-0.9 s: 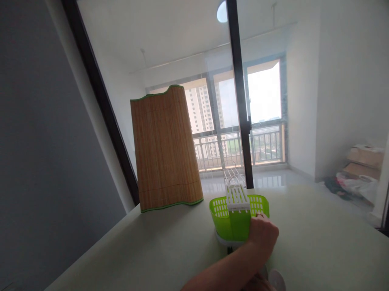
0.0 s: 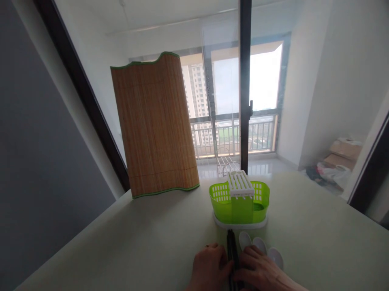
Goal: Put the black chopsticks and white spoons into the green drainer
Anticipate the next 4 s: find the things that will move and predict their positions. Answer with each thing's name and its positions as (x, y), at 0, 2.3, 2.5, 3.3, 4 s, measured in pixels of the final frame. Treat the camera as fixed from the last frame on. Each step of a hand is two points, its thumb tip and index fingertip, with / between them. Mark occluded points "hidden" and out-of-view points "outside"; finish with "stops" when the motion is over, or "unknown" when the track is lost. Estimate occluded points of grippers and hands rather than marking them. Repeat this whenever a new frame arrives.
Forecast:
pair of black chopsticks: (232, 260) (221, 245) (216, 241) (225, 184) (226, 183)
left hand: (228, 264)/(225, 264) (223, 251)/(227, 250) (217, 241)/(220, 239) (225, 179)/(226, 179) (216, 221)/(216, 223)

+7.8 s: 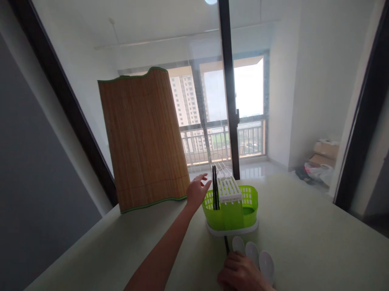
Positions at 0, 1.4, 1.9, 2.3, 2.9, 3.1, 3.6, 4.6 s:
pair of black chopsticks: (227, 248) (209, 246) (217, 250) (190, 193) (210, 187) (212, 189) stops
left hand: (211, 182)/(208, 177) (208, 235)/(211, 228) (215, 240)/(218, 236) (191, 193)/(193, 189) (210, 179)/(211, 178) (213, 183)/(213, 181) (212, 186)/(212, 181) unknown
right hand: (219, 276)/(223, 282) (225, 278)/(218, 257) (224, 283)/(227, 284) (230, 275)/(218, 259) (231, 279)/(218, 270) (230, 279)/(219, 273) (229, 281)/(226, 286) (238, 235)/(241, 242)

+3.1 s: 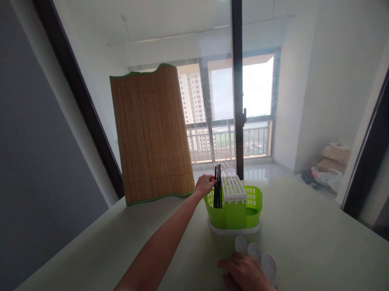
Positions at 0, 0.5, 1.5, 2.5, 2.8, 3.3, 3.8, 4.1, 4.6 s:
white spoon: (241, 246) (241, 246) (241, 246) (200, 192) (208, 177) (210, 188) stops
white spoon: (254, 251) (254, 251) (254, 251) (254, 251) (254, 251) (254, 251) (254, 251) (254, 251) (240, 256)
right hand: (230, 277)/(219, 271) (229, 279)/(226, 284) (240, 235)/(243, 242) (249, 232)/(245, 231) (247, 229)/(244, 229) (245, 230)/(244, 235) (246, 244)/(247, 243) (247, 246)/(248, 252) (247, 244)/(243, 241)

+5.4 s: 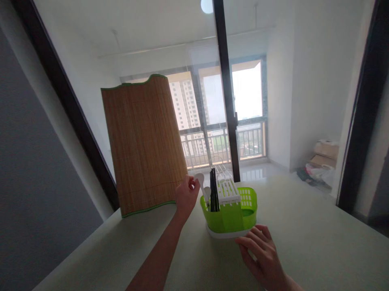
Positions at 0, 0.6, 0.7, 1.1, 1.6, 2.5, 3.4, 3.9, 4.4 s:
white spoon: (200, 183) (206, 196) stops
white spoon: (262, 280) (262, 280) (262, 280) (262, 280) (255, 268) hidden (206, 195) (205, 198) (205, 198)
left hand: (197, 181)/(195, 182) (205, 195)/(203, 186) (204, 195)/(201, 187) (229, 263)/(231, 250) (233, 267)/(234, 254) unknown
right hand: (244, 247)/(238, 247) (239, 243)/(236, 245) (239, 240)/(237, 244) (252, 239)/(249, 236) (254, 255)/(255, 259) (243, 272)/(235, 256) (238, 256)/(228, 252) (238, 274)/(233, 276) (237, 257)/(236, 261)

